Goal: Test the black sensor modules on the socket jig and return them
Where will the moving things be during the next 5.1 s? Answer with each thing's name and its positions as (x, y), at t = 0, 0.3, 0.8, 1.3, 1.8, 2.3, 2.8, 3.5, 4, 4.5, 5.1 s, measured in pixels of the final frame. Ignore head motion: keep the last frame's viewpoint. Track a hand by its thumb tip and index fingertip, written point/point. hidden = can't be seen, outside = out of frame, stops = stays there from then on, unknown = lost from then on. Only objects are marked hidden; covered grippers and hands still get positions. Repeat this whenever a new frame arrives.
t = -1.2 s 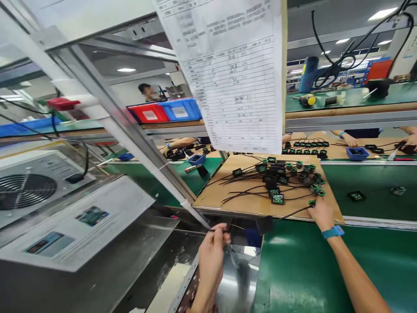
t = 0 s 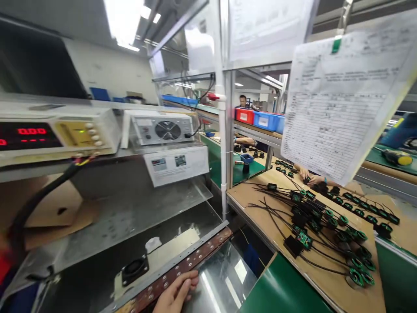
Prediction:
left hand: (192, 278)/(198, 276) (219, 289)/(234, 286) unknown

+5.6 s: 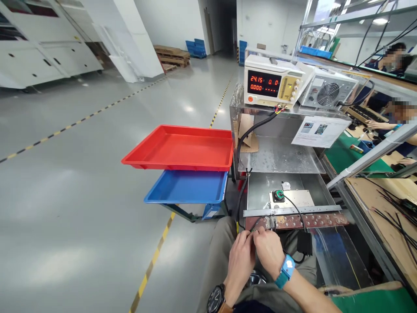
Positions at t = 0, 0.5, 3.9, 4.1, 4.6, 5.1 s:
black sensor module with cable and round green head: (304, 243) (304, 243) outside outside outside outside
left hand: (250, 244)/(257, 238) (249, 241)/(256, 239) outside/(415, 257) outside outside outside
right hand: (260, 239)/(256, 239) (260, 238)/(256, 240) outside outside outside outside

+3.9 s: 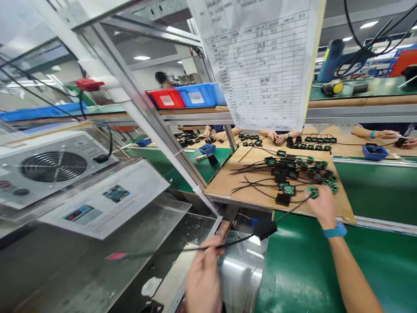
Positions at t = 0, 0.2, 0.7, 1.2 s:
black sensor module with cable and round green head: (264, 229) (298, 200) (287, 197) (291, 193)
left hand: (225, 234)/(227, 232) (261, 194)/(262, 196) (286, 200)/(274, 187) (282, 195)/(280, 179)
right hand: (307, 191)/(310, 187) (341, 190)/(347, 189) (329, 198)/(337, 187) (323, 188)/(335, 177)

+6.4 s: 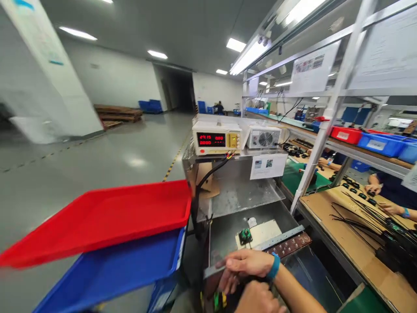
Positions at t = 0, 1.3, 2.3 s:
black sensor module with cable and round green head: (248, 246) (263, 297) (264, 296)
left hand: (286, 307)/outside outside/(214, 309) (213, 312)/(222, 302)
right hand: (227, 262)/(219, 278) (226, 302)/(225, 309) (226, 300)/(223, 305)

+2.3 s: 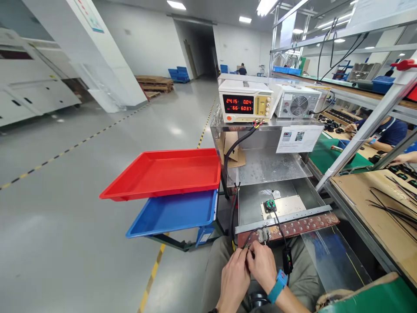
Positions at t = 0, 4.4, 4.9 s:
left hand: (243, 259)/(250, 253) (337, 228)/(328, 229) (317, 242)/(314, 242)

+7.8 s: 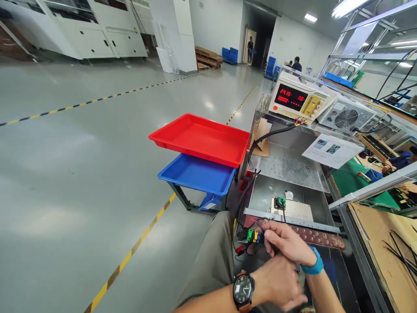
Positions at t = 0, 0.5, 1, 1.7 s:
black sensor module with cable and round green head: (283, 218) (287, 237) (289, 256) (286, 259)
left hand: (308, 299)/(292, 304) (264, 232)/(262, 239) (253, 236)/(253, 246) (246, 242)/(254, 234)
right hand: (267, 233)/(260, 237) (270, 249)/(265, 254) (260, 246)/(259, 254) (256, 239)/(254, 245)

